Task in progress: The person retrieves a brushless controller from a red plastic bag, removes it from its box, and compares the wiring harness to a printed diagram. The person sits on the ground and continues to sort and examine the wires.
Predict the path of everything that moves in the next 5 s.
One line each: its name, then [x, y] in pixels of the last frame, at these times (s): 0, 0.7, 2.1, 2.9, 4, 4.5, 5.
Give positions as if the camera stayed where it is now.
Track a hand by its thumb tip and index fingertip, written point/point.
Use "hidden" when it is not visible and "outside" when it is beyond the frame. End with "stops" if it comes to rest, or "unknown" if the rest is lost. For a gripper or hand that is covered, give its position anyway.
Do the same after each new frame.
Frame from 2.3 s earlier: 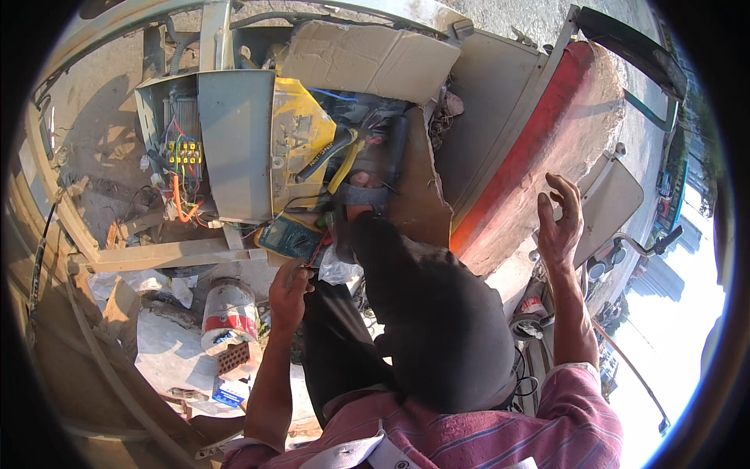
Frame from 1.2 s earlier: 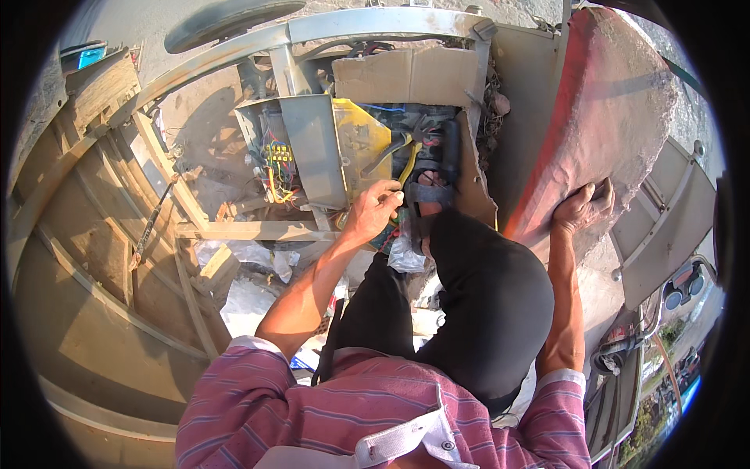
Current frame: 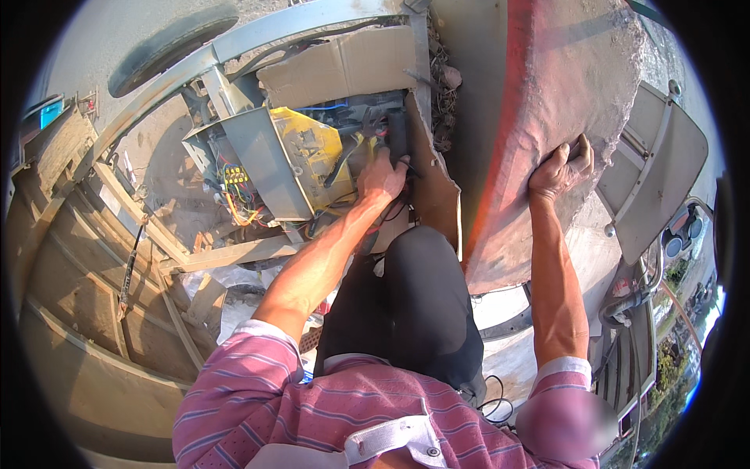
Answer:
black cylindrical object: [397, 134] [399, 142] [457, 60] hidden hidden hidden hidden
left hand: [406, 159]/[387, 153] [408, 166]/[401, 158] [452, 94]/[435, 95] [598, 152]/[600, 126] [547, 127]/[565, 113] stops
right hand: [563, 145]/[583, 138] [561, 144]/[582, 136] [560, 147]/[583, 138] [556, 139]/[579, 135] [528, 292]/[526, 295] stops

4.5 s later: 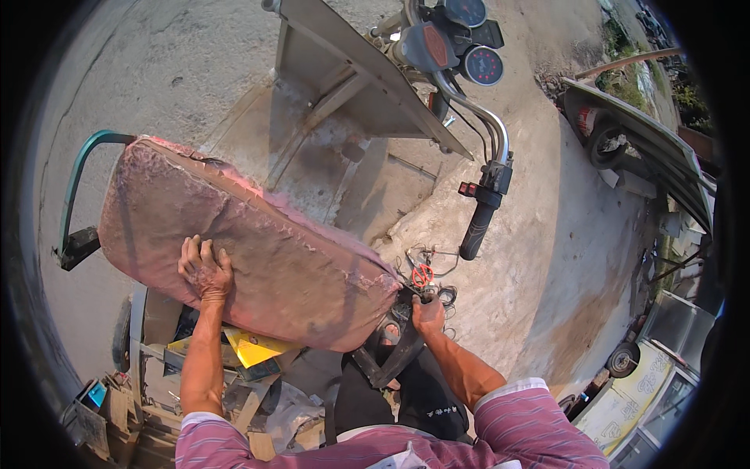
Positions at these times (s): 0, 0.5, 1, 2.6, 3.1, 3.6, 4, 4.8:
left hand: [220, 251]/[207, 239] [218, 251]/[205, 238] [355, 353]/[342, 345] [583, 342]/[581, 336] [590, 328]/[588, 323] [579, 384]/[579, 380] [581, 389]/[580, 384] [517, 461]/[517, 458]
right hand: [416, 297]/[425, 297] [415, 296]/[423, 295] [408, 284]/[407, 282] unknown

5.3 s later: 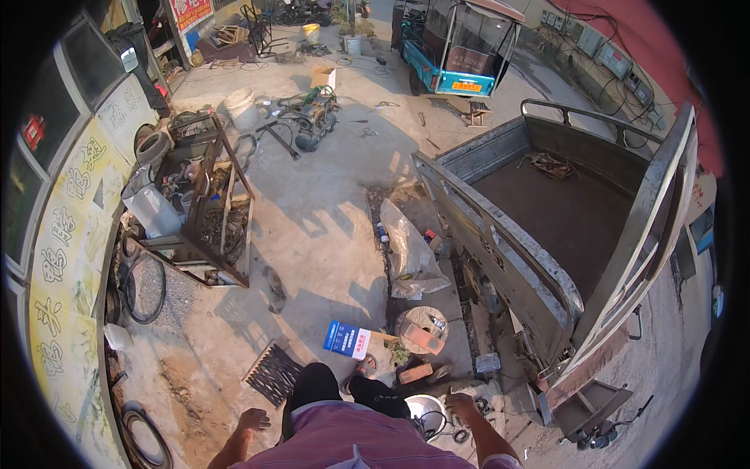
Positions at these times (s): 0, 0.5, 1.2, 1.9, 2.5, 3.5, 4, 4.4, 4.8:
left hand: [263, 413]/[264, 413] [271, 356]/[272, 357] [258, 228]/[259, 234] [276, 190]/[275, 194] [308, 78]/[308, 81] [332, 64]/[331, 67] [331, 67]/[331, 70] [342, 62]/[343, 64] [344, 38]/[343, 40]
right hand: [448, 400]/[445, 402] [443, 325]/[442, 326] [422, 263]/[420, 266] [398, 135]/[399, 139] [396, 137]/[397, 142] [399, 84]/[399, 86] [406, 75]/[407, 75] [405, 46]/[406, 47] [402, 57]/[401, 58]

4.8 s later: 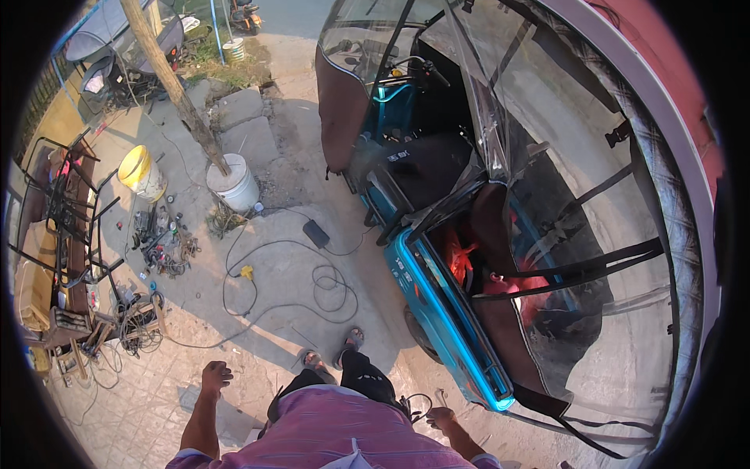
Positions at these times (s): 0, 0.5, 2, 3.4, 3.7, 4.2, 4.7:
left hand: [224, 365]/[225, 366] [257, 339]/[258, 342] [257, 276]/[254, 279] [453, 268]/[450, 265] [458, 248]/[457, 248] [464, 242]/[466, 243] [462, 245]/[464, 247]
right hand: [428, 412]/[427, 412] [444, 300]/[441, 299] [469, 267]/[470, 272] [430, 289]/[436, 287] [434, 295]/[441, 290] [437, 292]/[446, 284] [451, 270]/[458, 263]

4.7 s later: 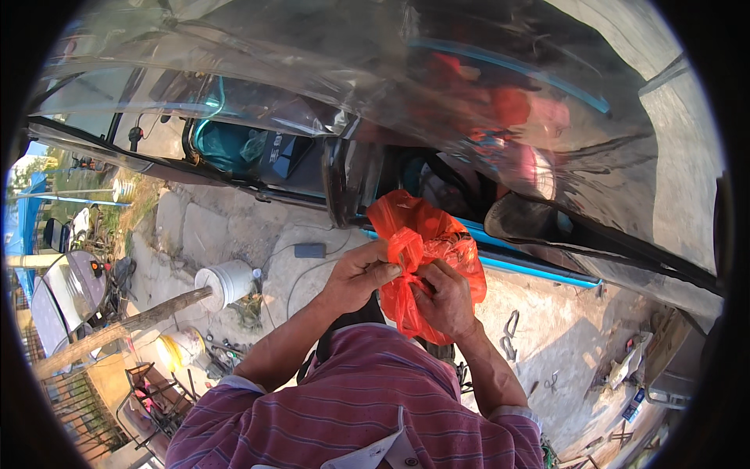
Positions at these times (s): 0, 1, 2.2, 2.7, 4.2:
left hand: [394, 269]/[401, 265] [391, 303]/[392, 294] [402, 279]/[404, 272] [389, 264]/[386, 259] [398, 278]/[397, 270]

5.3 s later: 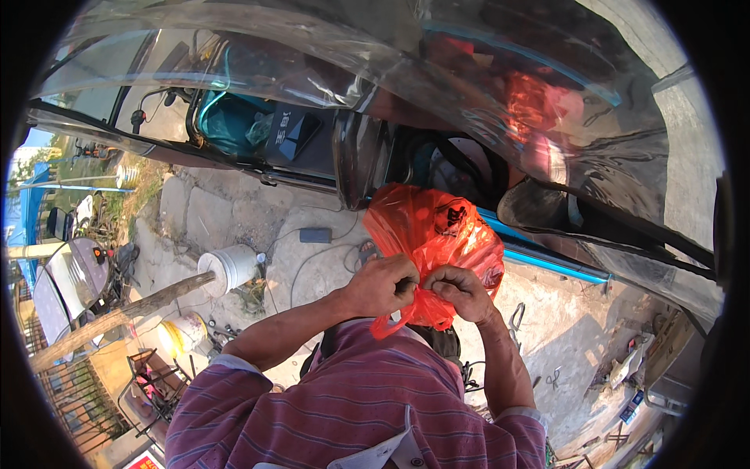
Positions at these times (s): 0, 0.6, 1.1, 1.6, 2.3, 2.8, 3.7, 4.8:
left hand: [410, 289]/[408, 282] [413, 283]/[411, 277] [410, 283]/[417, 276] [416, 274]/[417, 269] [416, 277]/[416, 274] [406, 272]/[415, 275] [403, 314]/[412, 305] [391, 296]/[393, 284]
right hand: [430, 294]/[430, 288] [426, 295]/[429, 288] [427, 294]/[432, 287] [434, 290]/[439, 284] [434, 292]/[439, 286] [430, 293]/[439, 285] [439, 280]/[444, 273] [428, 296]/[431, 288]

